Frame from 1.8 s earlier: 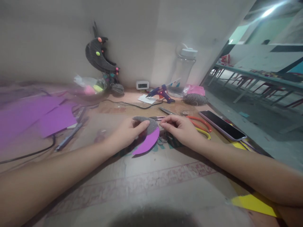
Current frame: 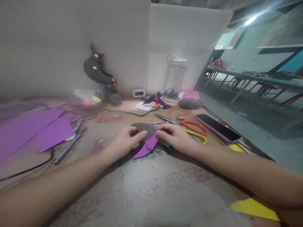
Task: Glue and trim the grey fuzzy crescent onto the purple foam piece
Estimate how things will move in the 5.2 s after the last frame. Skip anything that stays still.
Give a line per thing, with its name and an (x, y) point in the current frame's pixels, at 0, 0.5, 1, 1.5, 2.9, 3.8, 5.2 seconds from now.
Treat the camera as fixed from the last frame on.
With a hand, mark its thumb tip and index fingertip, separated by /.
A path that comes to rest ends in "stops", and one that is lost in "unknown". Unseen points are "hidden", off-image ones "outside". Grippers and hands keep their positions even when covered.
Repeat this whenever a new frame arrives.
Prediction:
purple foam crescent wrapped in grey yarn: (149, 138) (150, 140) (142, 134) (146, 138) hidden (147, 138) (147, 138)
pink utility knife: (159, 124) (159, 124) (158, 124) (160, 125) (156, 132) stops
left hand: (148, 133)/(145, 140) (148, 136)/(147, 141) (141, 126)/(135, 134) (146, 132)/(141, 139) unknown
right hand: (156, 133)/(156, 136) (156, 130)/(156, 139) (162, 124)/(159, 121) (165, 126)/(157, 123) (158, 135)/(154, 129) (159, 132)/(155, 128) (160, 131)/(155, 128)

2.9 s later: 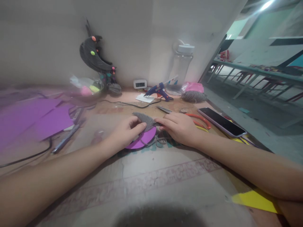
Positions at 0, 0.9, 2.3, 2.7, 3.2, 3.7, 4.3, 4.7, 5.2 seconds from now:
purple foam crescent wrapped in grey yarn: hidden (148, 130) (148, 130) (148, 130) (148, 128) (149, 130) (148, 129) (146, 125) (145, 124)
blue hot glue gun: (157, 91) (157, 91) (157, 91) (157, 91) (157, 91) (157, 91) (158, 91) (174, 91) (176, 125)
right hand: (160, 127)/(155, 121) (161, 124)/(157, 120) (162, 124)/(157, 120) (163, 123)/(157, 120) (163, 118)/(156, 109) (171, 105)/(167, 95) (159, 97)/(161, 94) (168, 101)/(169, 105) (169, 132)/(172, 130)

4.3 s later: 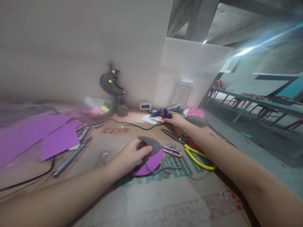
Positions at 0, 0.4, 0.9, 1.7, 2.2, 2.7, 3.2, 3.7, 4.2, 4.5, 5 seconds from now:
purple foam crescent wrapped in grey yarn: (154, 155) (153, 151) stops
blue hot glue gun: (162, 114) (178, 118) (183, 153) (181, 159) (180, 161) (180, 160) (181, 159) (180, 161) (180, 160) (181, 160) (184, 156)
left hand: (154, 147)/(151, 149) (152, 143)/(148, 148) (149, 141)/(146, 148) stops
right hand: (163, 120)/(165, 117) (173, 126)/(173, 129) (176, 160)/(178, 157) (170, 168)/(177, 163) (171, 166)/(177, 164) (171, 166)/(177, 164) (170, 166)/(178, 163) (170, 166)/(177, 164) (170, 168)/(175, 162) (171, 166)/(178, 163) (175, 163)/(183, 162)

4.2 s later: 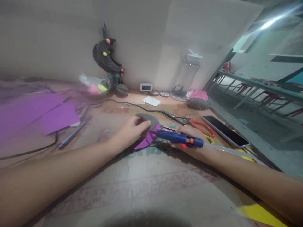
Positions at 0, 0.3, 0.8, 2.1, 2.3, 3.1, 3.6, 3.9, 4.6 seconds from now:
blue hot glue gun: (179, 137) (180, 137) (184, 134) (186, 131) (185, 130) (173, 100) (165, 95) stops
grey yarn strand: (166, 148) (166, 148) (166, 148) (166, 148) (166, 148) (166, 148) (166, 148) (166, 148) (162, 134)
left hand: (151, 122)/(149, 127) (151, 122)/(149, 126) (150, 122)/(148, 128) (151, 122)/(146, 128) (151, 121)/(146, 129) (151, 121)/(147, 128) (152, 121)/(149, 127) (149, 117)/(146, 125) (147, 116)/(144, 122)
right hand: (169, 144)/(175, 140) (170, 143)/(177, 140) (175, 140)/(182, 140) (177, 134)/(185, 136) (177, 134)/(185, 136) (169, 105)/(171, 105) (166, 100)/(167, 99) (170, 107)/(170, 103) (163, 129)/(162, 130)

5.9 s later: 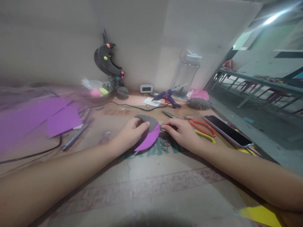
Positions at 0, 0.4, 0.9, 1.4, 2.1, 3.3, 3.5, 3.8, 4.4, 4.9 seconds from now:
purple foam crescent wrapped in grey yarn: (151, 130) (152, 131) (153, 133) (152, 134) (153, 134) (154, 133) (154, 134) (156, 135) (160, 132) (160, 132)
left hand: (150, 122)/(147, 131) (151, 124)/(147, 133) (153, 127)/(149, 134) (153, 127)/(149, 134) (153, 127)/(149, 134) (153, 126)/(148, 135) (154, 126)/(148, 134) (156, 128)/(153, 135) (155, 139)/(157, 131) (156, 135)/(161, 133)
right hand: (162, 126)/(162, 130) (162, 126)/(161, 128) (162, 126)/(161, 129) (160, 132)/(159, 128) (162, 129)/(159, 130) (169, 117)/(169, 119) (168, 119)/(168, 121) (162, 125)/(164, 132) (164, 120)/(166, 128) (163, 122)/(167, 130)

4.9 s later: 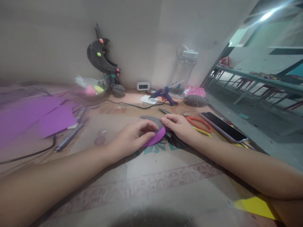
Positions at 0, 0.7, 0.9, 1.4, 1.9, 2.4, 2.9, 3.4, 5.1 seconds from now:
purple foam crescent wrapped in grey yarn: (157, 130) (156, 131) (155, 130) (155, 132) (147, 130) (149, 131) stops
pink utility knife: hidden hidden hidden hidden (161, 125) (163, 128) (165, 129) hidden hidden
grey yarn strand: (164, 139) (165, 138) (165, 139) (165, 139) (162, 139) (162, 139) (162, 139) (161, 131) (162, 135)
left hand: (153, 133)/(158, 131) (155, 130)/(152, 135) (154, 130)/(152, 137) (153, 125)/(148, 135) (146, 119)/(144, 127) (148, 120)/(147, 128) (150, 121)/(148, 129) (149, 119)/(148, 127) (153, 123)/(147, 132)
right hand: (160, 119)/(164, 127) (161, 119)/(163, 127) (161, 119)/(163, 127) (160, 121)/(162, 128) (162, 124)/(160, 123) (161, 123)/(158, 126) (163, 120)/(160, 125) (157, 128)/(156, 123) (159, 127)/(159, 129)

